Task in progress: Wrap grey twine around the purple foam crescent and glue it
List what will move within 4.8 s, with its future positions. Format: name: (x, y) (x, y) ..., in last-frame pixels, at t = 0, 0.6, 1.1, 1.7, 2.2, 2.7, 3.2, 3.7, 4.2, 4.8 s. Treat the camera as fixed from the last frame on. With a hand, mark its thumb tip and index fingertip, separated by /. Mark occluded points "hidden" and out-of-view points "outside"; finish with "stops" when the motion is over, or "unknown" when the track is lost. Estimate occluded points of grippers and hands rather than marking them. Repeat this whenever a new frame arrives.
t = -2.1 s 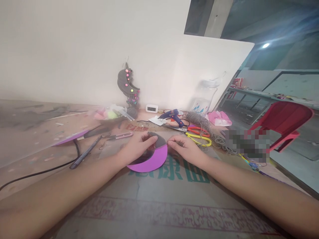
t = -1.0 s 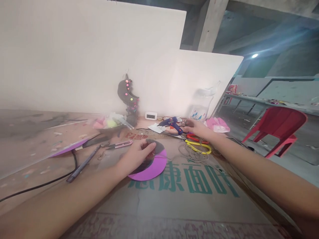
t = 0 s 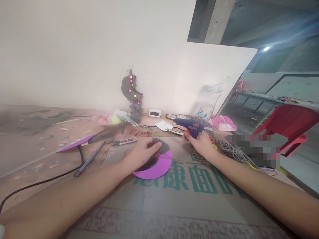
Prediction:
purple foam crescent partly wrapped in twine: (165, 157) (166, 157) (166, 158) (166, 157) (163, 153) (160, 148) (160, 148) (160, 151) (160, 153) (160, 154)
dark blue hot glue gun: (191, 125) (187, 129) (186, 129) (185, 131) (187, 131) (185, 135) (184, 144) (182, 149) stops
left hand: (162, 143)/(158, 153) (163, 144)/(159, 153) (163, 143)/(159, 152) (163, 143)/(159, 153) (158, 139)/(155, 147) (152, 134)/(150, 139) (153, 134)/(151, 139) (154, 137)/(153, 140) stops
right hand: (186, 132)/(186, 136) (183, 135)/(184, 139) (182, 135)/(184, 139) (182, 137)/(182, 138) (182, 138)/(180, 139) (182, 141)/(178, 138) (182, 147)/(181, 147) (178, 154)/(181, 153) stops

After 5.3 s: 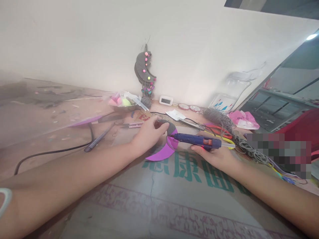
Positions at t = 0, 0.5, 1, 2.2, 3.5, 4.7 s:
dark blue hot glue gun: (198, 141) (199, 141) (200, 139) (203, 135) (205, 105) (194, 108)
strand of grey twine: hidden hidden hidden hidden (178, 153) (179, 145)
right hand: (191, 146)/(196, 145) (191, 146)/(196, 145) (192, 143)/(197, 144) (195, 139)/(199, 138) (199, 110)/(197, 109) (183, 142)/(185, 138)

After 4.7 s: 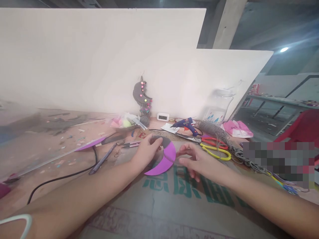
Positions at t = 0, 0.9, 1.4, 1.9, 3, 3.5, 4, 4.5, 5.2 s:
purple foam crescent partly wrapped in twine: (169, 155) (171, 160) (174, 163) (175, 165) (182, 160) (183, 163) (184, 167) (181, 157) (185, 164)
strand of grey twine: (175, 160) (180, 150) (181, 151) (182, 151) (183, 147) (182, 150) (182, 154) (182, 146) (179, 152)
left hand: (162, 138)/(160, 143) (167, 145)/(165, 147) (168, 148)/(165, 152) (170, 149)/(167, 153) (172, 147)/(168, 155) (174, 150)/(170, 158) (176, 153)/(171, 161) (171, 145)/(167, 153) (178, 155)/(175, 160)
right hand: (178, 157)/(180, 153) (183, 149)/(184, 152) (183, 148)/(184, 150) (184, 148)/(184, 151) (184, 149)/(188, 158) (183, 152)/(180, 147) (181, 153)/(181, 156) (186, 147)/(186, 154) (182, 153)/(187, 162)

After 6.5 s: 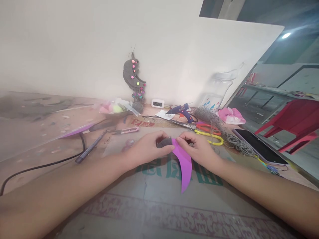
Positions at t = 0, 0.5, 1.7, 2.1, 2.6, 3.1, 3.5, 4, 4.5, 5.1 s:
purple foam crescent partly wrapped in twine: (179, 151) (179, 154) (179, 141) (171, 142) (169, 145) (170, 148) (171, 147) (169, 144) (169, 144) (175, 133)
strand of grey twine: (175, 139) (175, 141) (179, 131) (178, 133) (177, 134) (177, 137) (176, 138) (180, 140) (177, 136) (173, 138)
left hand: (173, 145)/(168, 145) (172, 141)/(166, 152) (168, 132)/(165, 137) (165, 128)/(163, 136) (166, 130)/(161, 140) (168, 133)/(162, 144) (168, 133)/(163, 145) (164, 129)/(160, 139) (166, 129)/(161, 139) (164, 127)/(161, 130)
right hand: (177, 139)/(181, 147) (176, 142)/(181, 149) (180, 132)/(184, 142) (176, 139)/(179, 150) (180, 136)/(180, 132) (176, 139)/(178, 141) (176, 139)/(177, 141) (184, 129)/(184, 129) (174, 142)/(179, 149) (177, 137)/(179, 143)

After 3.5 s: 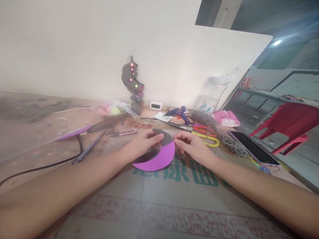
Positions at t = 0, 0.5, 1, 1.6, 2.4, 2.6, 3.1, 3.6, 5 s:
purple foam crescent partly wrapped in twine: (168, 149) (166, 146) (166, 145) (172, 135) (170, 132) (168, 128) (171, 133) (170, 131) (168, 131)
dark blue hot glue gun: (178, 112) (178, 112) (178, 112) (178, 112) (178, 112) (178, 112) (178, 112) (180, 112) (190, 143)
strand of grey twine: (173, 140) (177, 142) (174, 138) (170, 140) (164, 142) (161, 138) (161, 143) stops
left hand: (165, 135)/(160, 146) (162, 131)/(157, 141) (163, 131)/(158, 141) (161, 129)/(159, 132) (158, 126)/(154, 136) (156, 126)/(153, 133) (160, 129)/(156, 136) (161, 131)/(155, 137) (158, 128)/(153, 137)
right hand: (173, 141)/(174, 143) (181, 130)/(181, 131) (171, 143)/(176, 151) (174, 138)/(176, 145) (180, 140)/(180, 127) (187, 125)/(186, 120) (180, 129)/(180, 137) (183, 118)/(183, 115) (182, 149)/(187, 150)

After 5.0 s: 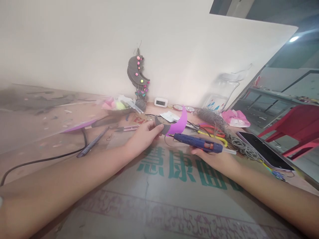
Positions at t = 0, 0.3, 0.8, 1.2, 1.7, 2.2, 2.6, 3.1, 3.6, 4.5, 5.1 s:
dark blue hot glue gun: (199, 143) (196, 143) (196, 143) (196, 143) (196, 143) (196, 142) (197, 141) (199, 139) (200, 137) stops
right hand: (189, 148)/(194, 150) (188, 148)/(193, 147) (188, 149)/(193, 147) (189, 149)/(192, 146) (188, 149)/(192, 146) (188, 148)/(192, 146) (189, 146)/(193, 145) (190, 144)/(193, 142) (191, 142)/(195, 140) (193, 140)/(195, 135) (192, 143)/(194, 140)

